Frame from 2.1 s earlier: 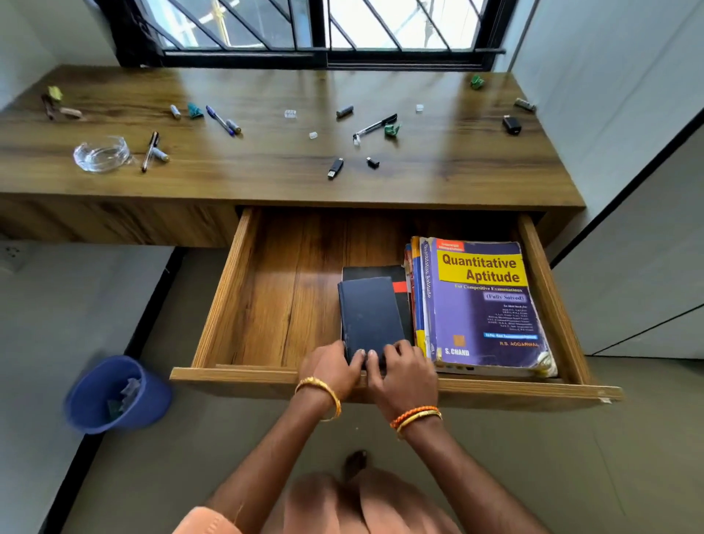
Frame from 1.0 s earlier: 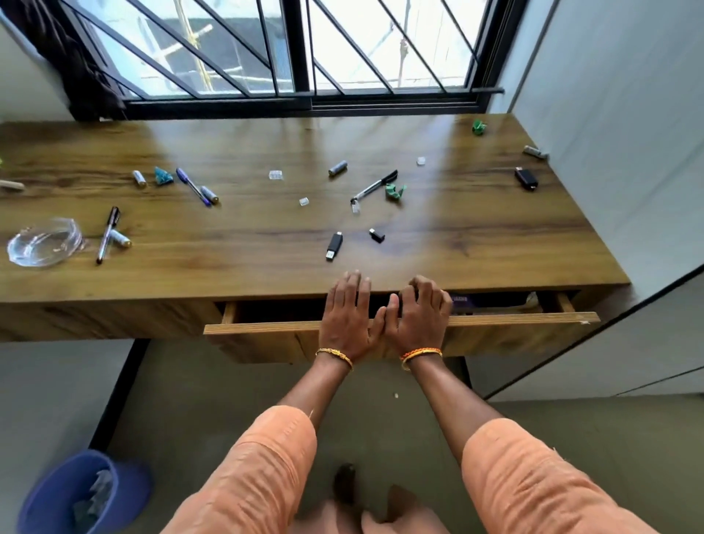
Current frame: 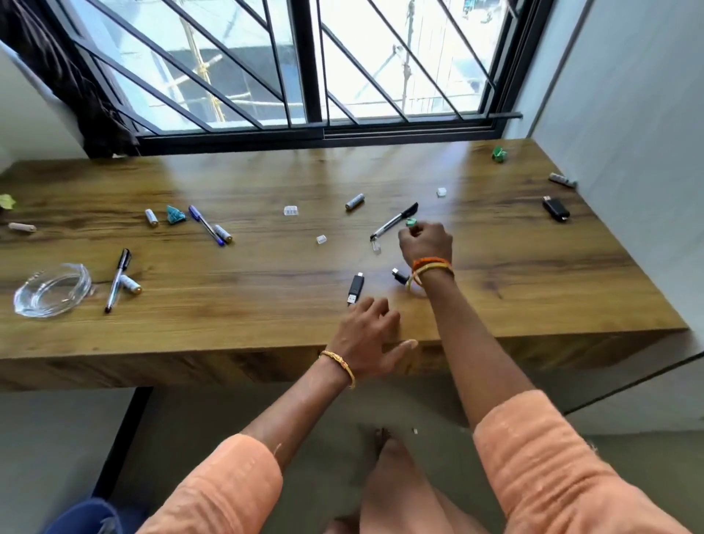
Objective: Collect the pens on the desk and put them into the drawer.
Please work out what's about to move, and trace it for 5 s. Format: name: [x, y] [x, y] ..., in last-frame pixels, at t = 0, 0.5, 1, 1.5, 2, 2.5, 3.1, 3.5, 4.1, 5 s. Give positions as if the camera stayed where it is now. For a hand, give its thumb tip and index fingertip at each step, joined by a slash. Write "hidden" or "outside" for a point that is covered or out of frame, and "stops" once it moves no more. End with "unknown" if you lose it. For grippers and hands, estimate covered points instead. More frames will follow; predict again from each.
black-capped pen: [394, 221] [380, 232] [359, 186] [215, 256] [135, 270] [133, 250] [101, 274] outside outside outside
blue-capped pen: [206, 225] [206, 225] [206, 225] [206, 225] [207, 224] [145, 201] [103, 268] outside outside outside
black-capped pen: outside outside outside outside outside outside outside outside outside [5, 262]
left hand: [413, 339]/[390, 325] [355, 200]/[364, 210] [360, 170]/[369, 182] [209, 231]/[215, 232] [137, 242]/[139, 245] [123, 220]/[143, 223] [91, 242]/[112, 239] outside outside [9, 232]/outside
right hand: [405, 228]/[405, 234] [387, 210]/[396, 206] [361, 188]/[361, 189] [249, 199]/[251, 201] [193, 216]/[211, 211] [135, 187]/[137, 194] [105, 237]/[106, 240] [47, 194]/[40, 195] outside [103, 244]/[117, 242]

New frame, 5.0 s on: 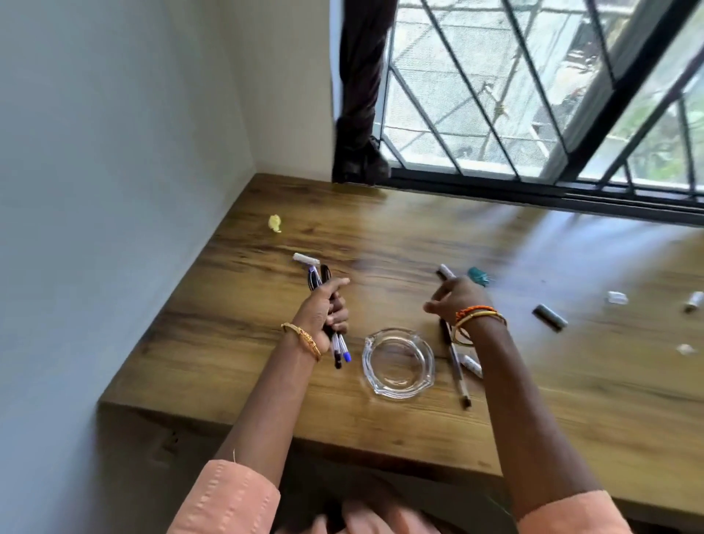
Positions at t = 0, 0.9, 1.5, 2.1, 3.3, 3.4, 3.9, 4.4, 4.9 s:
black-capped pen: [324, 319] [420, 303] [594, 412] outside outside outside outside outside outside
blue-capped pen: [330, 314] [437, 300] [639, 420] outside outside outside outside outside outside
black-capped pen: [332, 312] [428, 304] [598, 409] outside outside outside outside outside outside
black-capped pen: [454, 359] [466, 293] [676, 432] outside outside outside outside outside outside
left hand: [350, 281]/[333, 295] [447, 270]/[471, 287] [619, 363]/[661, 379] outside outside outside outside outside outside
right hand: [425, 306]/[432, 304] [445, 232]/[457, 241] [587, 330]/[615, 335] outside outside outside outside outside outside

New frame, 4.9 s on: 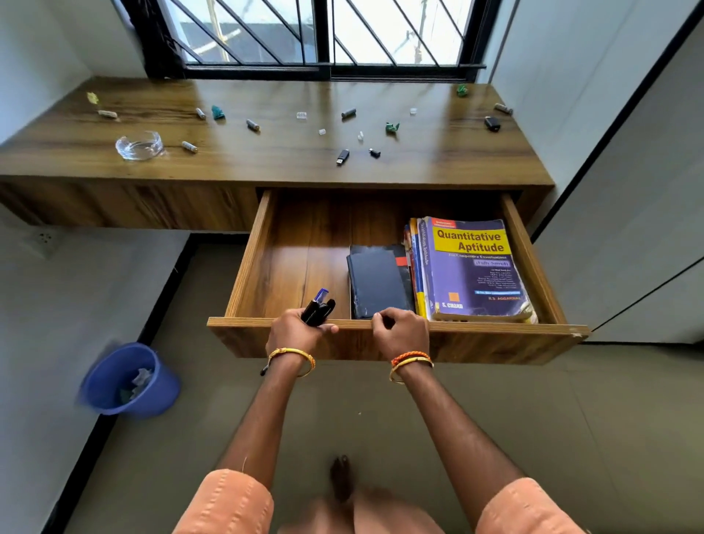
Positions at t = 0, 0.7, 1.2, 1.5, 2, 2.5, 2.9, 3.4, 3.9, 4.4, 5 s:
black-capped pen: [316, 317] [286, 269] [274, 278] [267, 277] [281, 278] [278, 274] [284, 275] [262, 282] [263, 282] [269, 270] [253, 277]
blue-capped pen: [312, 307] [296, 264] [298, 260] [320, 284] [317, 298] stops
black-capped pen: [312, 314] [286, 263] [273, 273] [266, 271] [279, 272] [278, 267] [285, 267] [264, 273] [265, 274] [274, 260] [287, 295]
black-capped pen: [319, 315] [299, 276] [289, 288] [283, 283] [295, 284] [294, 281] [302, 283] [312, 304] [316, 310] [301, 292] [301, 292]
left hand: [341, 324]/[327, 320] [323, 261]/[332, 266] [309, 272]/[315, 275] [298, 269]/[301, 269] [299, 265]/[304, 273] [299, 261]/[301, 267] [310, 264]/[309, 265] [284, 268]/[287, 268] [285, 273]/[288, 271] [289, 258]/[295, 261] [269, 261]/[273, 263]
right hand: [376, 312]/[375, 317] [309, 246]/[312, 243] [316, 248]/[317, 244] [328, 271]/[331, 265] [327, 280]/[336, 278] [325, 245]/[329, 249] [300, 253]/[308, 251] [311, 270]/[316, 272] [315, 277]/[323, 276] [291, 241]/[289, 240] [292, 278]/[298, 276]

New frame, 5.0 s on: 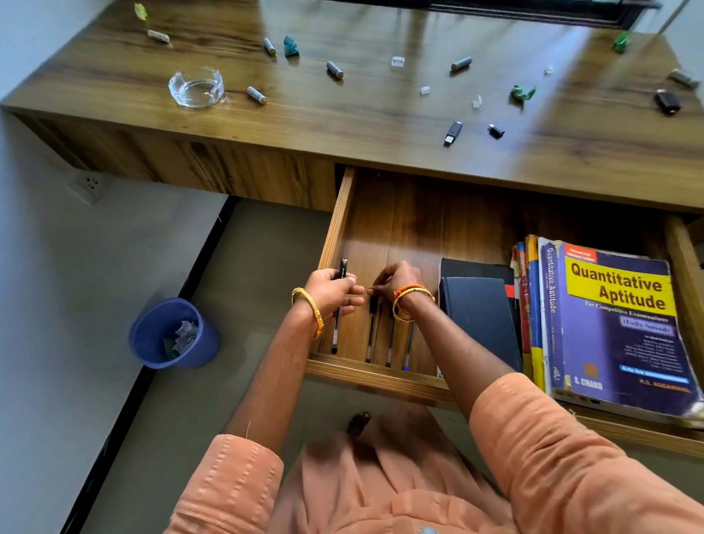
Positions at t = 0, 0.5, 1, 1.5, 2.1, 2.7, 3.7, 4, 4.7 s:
wooden drawer: [500, 303] [500, 303] [500, 303] [500, 303] [500, 303] [500, 303] [509, 314] [504, 280] [497, 215]
black-capped pen: [339, 305] [348, 306] [365, 294] [357, 319] [364, 317] [364, 317] [364, 317] [364, 317] hidden
blue-capped pen: [410, 339] [410, 339] [410, 339] [410, 339] [410, 339] [411, 334] [431, 310] [431, 310] hidden
left hand: [354, 276]/[357, 277] [365, 280]/[369, 282] [363, 268]/[356, 262] [332, 275]/[323, 260] [329, 275]/[321, 263] [330, 276]/[321, 264] [433, 354]/[427, 345] [437, 303]/[431, 287] [457, 208]/[445, 166]
right hand: [370, 289]/[377, 286] [377, 262]/[383, 267] [378, 254]/[377, 250] [364, 283]/[361, 280] [372, 281]/[370, 274] [417, 289]/[414, 286] [461, 352]/[465, 348] [465, 297]/[469, 292] [464, 204]/[490, 171]

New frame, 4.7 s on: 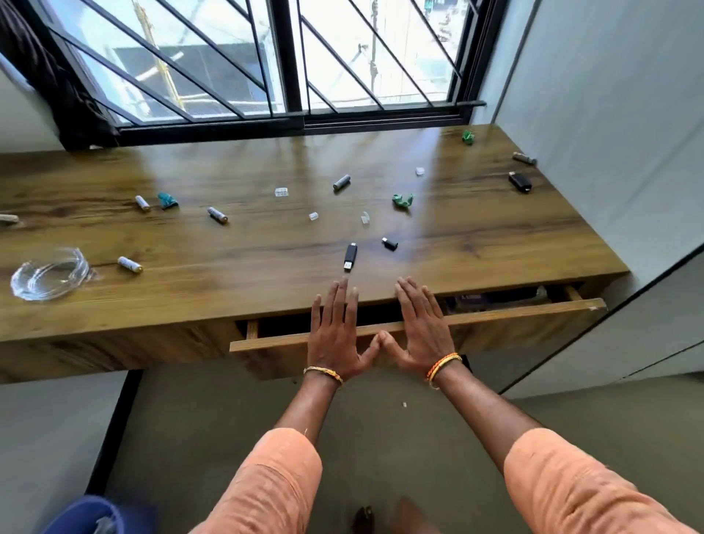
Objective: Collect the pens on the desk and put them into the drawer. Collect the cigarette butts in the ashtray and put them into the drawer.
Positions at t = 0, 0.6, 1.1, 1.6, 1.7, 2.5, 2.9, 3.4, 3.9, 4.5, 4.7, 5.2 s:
wooden drawer: [418, 328] [419, 320] [433, 333] [433, 333] [433, 333] hidden hidden hidden hidden hidden hidden hidden
clear glass ashtray: [51, 274] [51, 274] [51, 274] [51, 274] [56, 278] [45, 254] [68, 243] [61, 241] [72, 234] [68, 235] [60, 237] [0, 246]
white cigarette butt: [130, 264] [130, 264] [130, 264] [130, 264] [130, 264] [130, 264] [133, 249] [46, 231] [53, 222] [21, 226] [10, 228] outside
white cigarette butt: [142, 203] [142, 203] [142, 203] [142, 203] [142, 203] [142, 203] [142, 203] [142, 203] [137, 197] [24, 214] [10, 221] outside
left hand: [376, 336]/[352, 293] [362, 310]/[358, 282] [345, 304]/[344, 292] [33, 291]/[25, 292] [7, 287]/outside [2, 226]/[29, 238] [35, 211]/[59, 225] [21, 205]/[48, 220] [30, 199]/[72, 212] [32, 200]/[50, 207] [21, 202]/[44, 211] outside
right hand: [381, 332]/[396, 289] [386, 317]/[390, 278] [357, 279]/[352, 287] [118, 257]/[117, 266] [72, 261]/[84, 271] [47, 239]/[74, 238] [123, 256]/[137, 247] [41, 221]/[47, 219] [128, 191]/[134, 188] [21, 214]/[20, 209] [27, 221]/[27, 221] outside

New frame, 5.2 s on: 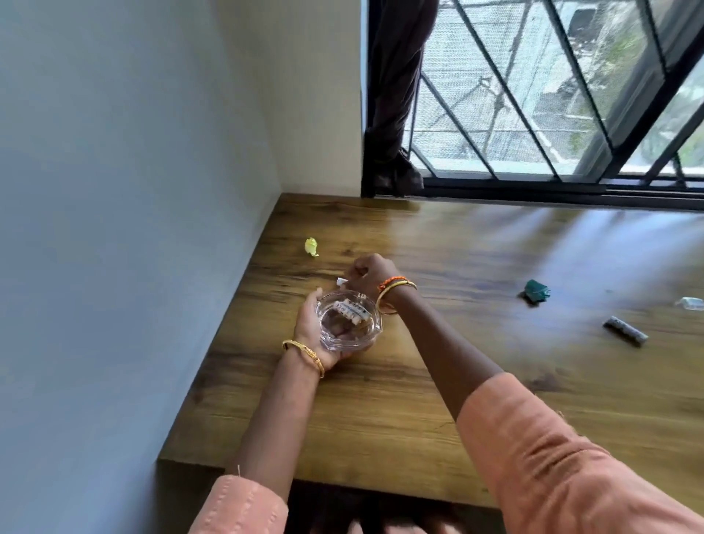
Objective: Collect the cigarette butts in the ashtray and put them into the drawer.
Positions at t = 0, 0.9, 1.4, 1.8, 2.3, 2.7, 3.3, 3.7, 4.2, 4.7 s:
clear glass ashtray: [349, 319] [422, 307] [497, 327] [554, 335] [574, 338] [572, 337] [632, 328] outside outside outside
white cigarette butt: [354, 308] [451, 312] [507, 315] [565, 325] [582, 324] [576, 321] [643, 316] outside hidden hidden
white cigarette butt: [348, 314] [445, 317] [499, 318] [556, 328] [578, 328] [569, 323] [634, 317] outside hidden hidden
white cigarette butt: [345, 282] [417, 303] [490, 325] [545, 335] [565, 332] [558, 327] [618, 320] [693, 325] hidden hidden
white cigarette butt: [626, 329] [626, 329] [622, 323] [646, 311] [581, 350] [567, 341] [627, 334] outside hidden hidden
left hand: [328, 287]/[358, 300] [404, 277]/[436, 293] [483, 291]/[513, 311] [544, 297]/[583, 326] [565, 300]/[599, 321] [559, 299]/[590, 321] [614, 293]/[649, 314] [693, 290]/outside outside outside
right hand: [350, 283]/[348, 280] [413, 306]/[423, 294] [608, 321]/[612, 308] [633, 307]/[631, 309] [583, 348]/[580, 341] [564, 348]/[570, 342] outside outside outside outside

